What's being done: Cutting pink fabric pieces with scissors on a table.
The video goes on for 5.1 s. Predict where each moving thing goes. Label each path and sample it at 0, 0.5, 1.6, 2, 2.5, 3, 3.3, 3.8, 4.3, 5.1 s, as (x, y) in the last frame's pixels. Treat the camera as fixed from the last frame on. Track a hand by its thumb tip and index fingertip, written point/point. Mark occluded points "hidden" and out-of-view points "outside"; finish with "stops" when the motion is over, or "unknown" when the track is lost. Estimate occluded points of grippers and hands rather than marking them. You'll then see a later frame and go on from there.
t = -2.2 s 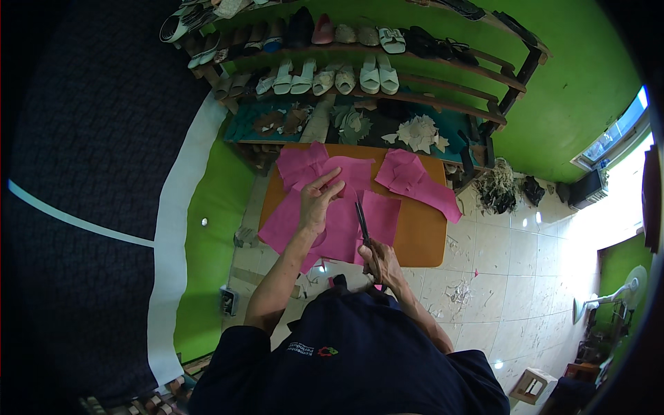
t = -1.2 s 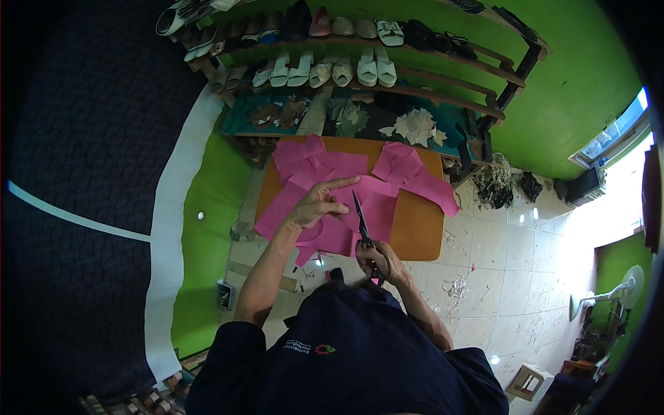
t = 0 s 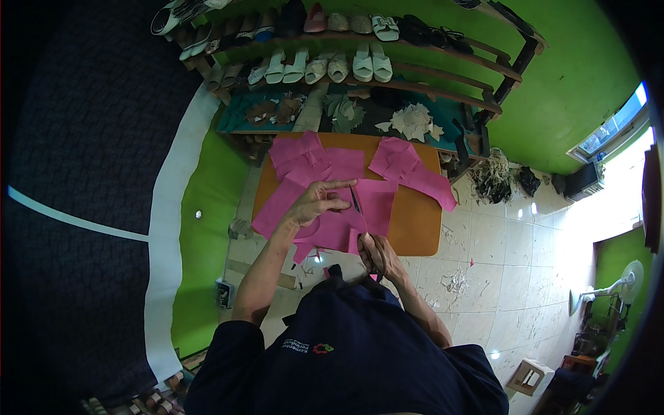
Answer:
black scissors: (366, 232) (367, 230) (360, 225) (361, 229) (362, 225) (364, 223) (365, 219) (362, 219) (363, 219) (368, 223)
curved pink fabric strip: (355, 212) (355, 213) (353, 206) (354, 213) (357, 208) (363, 205) (365, 201) (361, 200) (363, 202) (361, 214)
left hand: (346, 208)/(355, 184) (347, 205)/(351, 181) (339, 199)/(344, 179) (343, 209)/(353, 183) (343, 202)/(347, 176) (348, 204)/(348, 176) (350, 199)/(345, 173) (350, 196)/(341, 174) (352, 200)/(343, 179) (353, 208)/(348, 186)
right hand: (363, 232)/(362, 253) (364, 232)/(364, 251) (361, 234)/(368, 251) (361, 233)/(364, 250) (367, 228)/(368, 250) (366, 224)/(367, 246) (366, 223)/(369, 245) (357, 226)/(364, 244) (354, 223)/(363, 239) (357, 221)/(365, 238)

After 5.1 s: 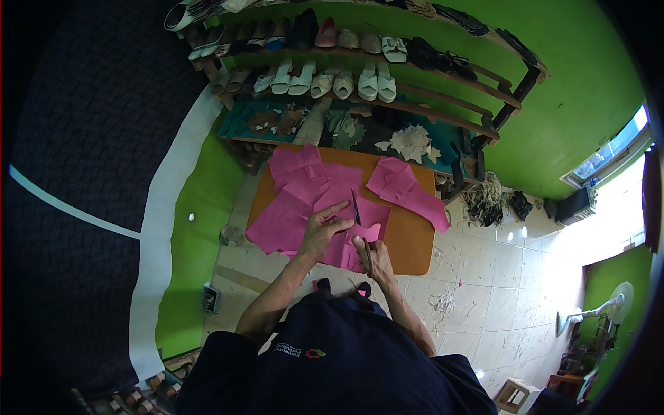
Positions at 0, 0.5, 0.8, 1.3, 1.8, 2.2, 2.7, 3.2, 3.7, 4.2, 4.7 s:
black scissors: (364, 241) (361, 234) (361, 237) (368, 248) (391, 243) (396, 242) (400, 241) (419, 255) (449, 298) (442, 293) (437, 272)
curved pink fabric strip: (359, 231) (354, 236) (349, 238) (346, 224) (349, 243) (355, 244) (359, 244) (382, 240) (406, 234) stops
left hand: (352, 225)/(348, 203) (344, 225)/(346, 203) (342, 228)/(347, 207) (332, 214)/(330, 201) (337, 225)/(336, 217) (347, 239)/(341, 222) (347, 250)/(353, 251) (371, 247)/(373, 235) (397, 240)/(398, 227) (392, 241)/(393, 233) (399, 231)/(407, 226)
right hand: (354, 238)/(360, 255) (353, 240)/(362, 254) (352, 245)/(364, 261) (363, 248)/(364, 266) (370, 244)/(370, 252) (372, 244)/(375, 249) (374, 246)/(380, 245) (399, 255)/(404, 256) (433, 295)/(434, 297) (430, 290)/(429, 294) (426, 272)/(422, 276)

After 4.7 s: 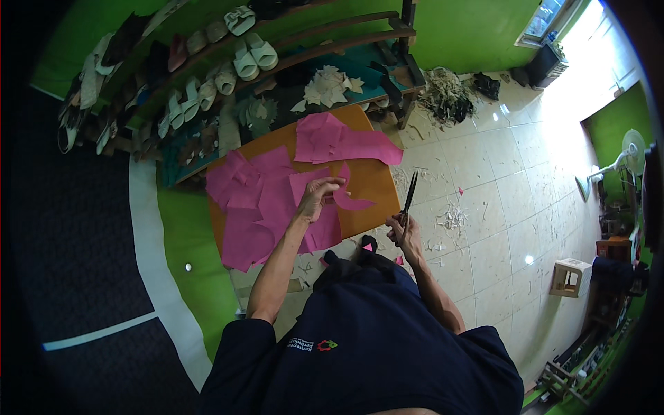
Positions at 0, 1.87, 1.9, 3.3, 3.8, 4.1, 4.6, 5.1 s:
black scissors: (406, 211) (343, 204) (343, 205) (337, 202) (333, 202) (332, 204) stops
curved pink fabric strip: (344, 197) (297, 157) (297, 158) (292, 158) (290, 154) stops
left hand: (337, 192)/(345, 182) (313, 166)/(292, 143) (313, 167)/(291, 145) (308, 172)/(290, 147) (313, 182)/(295, 153) (312, 186)/(292, 154) (306, 191)/(290, 153) (304, 195)/(293, 157)
right hand: (392, 217)/(392, 221) (332, 216)/(351, 221) (331, 216)/(351, 222) (323, 216)/(352, 221) (319, 216)/(343, 223) (320, 219)/(345, 224) (321, 223)/(351, 228) (323, 227)/(352, 231)

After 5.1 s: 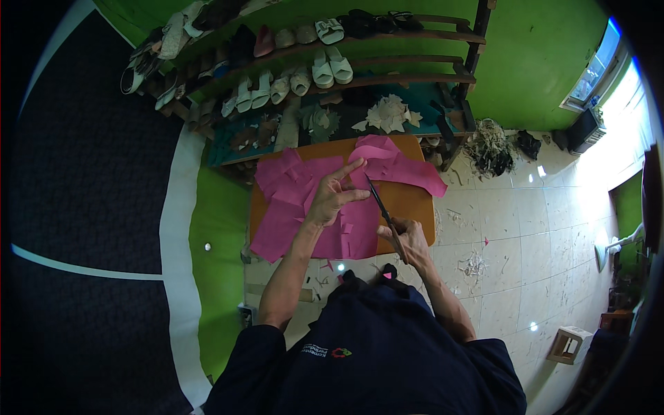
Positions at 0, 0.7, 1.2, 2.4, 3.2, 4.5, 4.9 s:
curved pink fabric strip: (362, 155) (380, 172) (382, 174) (370, 210) (371, 207) (373, 200) (372, 199)
left hand: (365, 197)/(363, 161) (366, 201)/(370, 170) (368, 202)/(373, 174) (366, 206)/(378, 183) (363, 201)/(373, 179) (364, 199)/(367, 172) (360, 192)/(361, 171)

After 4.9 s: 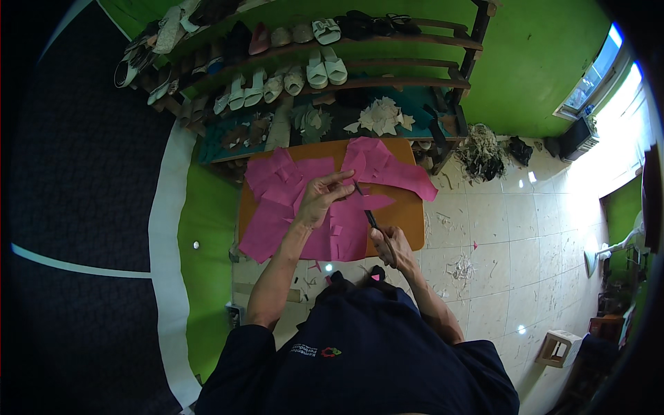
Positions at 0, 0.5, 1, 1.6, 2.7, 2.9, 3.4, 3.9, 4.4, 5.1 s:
curved pink fabric strip: (362, 202) (366, 207) (371, 197) (368, 194) (374, 193) (367, 196) (374, 210) (372, 212) (369, 217) (364, 223)
left hand: (351, 195)/(352, 174) (351, 198)/(355, 175) (355, 194)/(354, 170) (356, 189)/(352, 167) (361, 192)/(352, 173) (356, 192)/(348, 174) (363, 203)/(358, 184) (362, 203)/(355, 184) (356, 206)/(353, 186) (355, 208)/(358, 188)
right hand: (369, 230)/(382, 248) (371, 228)/(379, 246) (371, 225)/(382, 243) (374, 221)/(379, 240) (367, 223)/(381, 241) (366, 225)/(375, 242) (366, 219)/(373, 233) (366, 220)/(376, 235) (366, 226)/(379, 239) (370, 232)/(387, 247)

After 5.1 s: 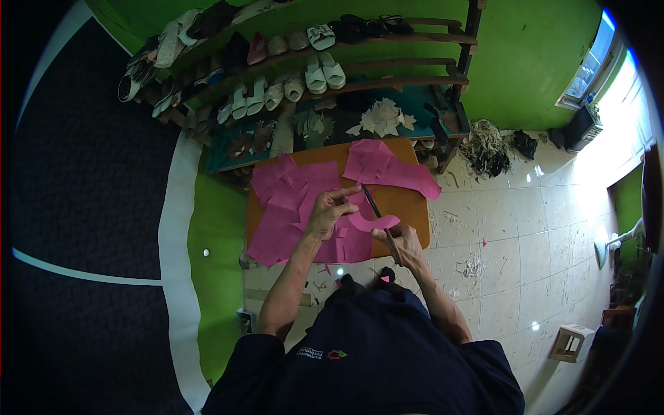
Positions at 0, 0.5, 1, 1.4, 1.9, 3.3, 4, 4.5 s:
black scissors: (381, 221) (383, 223) (397, 247) (416, 273) (431, 277) (420, 250) (374, 234) (370, 249)
curved pink fabric strip: (366, 223) (370, 220) (372, 246) (390, 215) (390, 174) stops
left hand: (356, 209)/(358, 189) (361, 213)/(365, 195) (372, 233)/(380, 217) (380, 209)/(381, 189) (397, 235)/(387, 214) (353, 252)/(353, 248) (318, 249)/(306, 241) (327, 232)/(318, 217)
right hand: (371, 231)/(389, 246) (373, 231)/(388, 243) (389, 248)/(396, 253) (410, 272)/(415, 289) (425, 273)/(424, 291) (407, 261)/(419, 270) (371, 250)/(378, 248) (360, 261)/(368, 264)

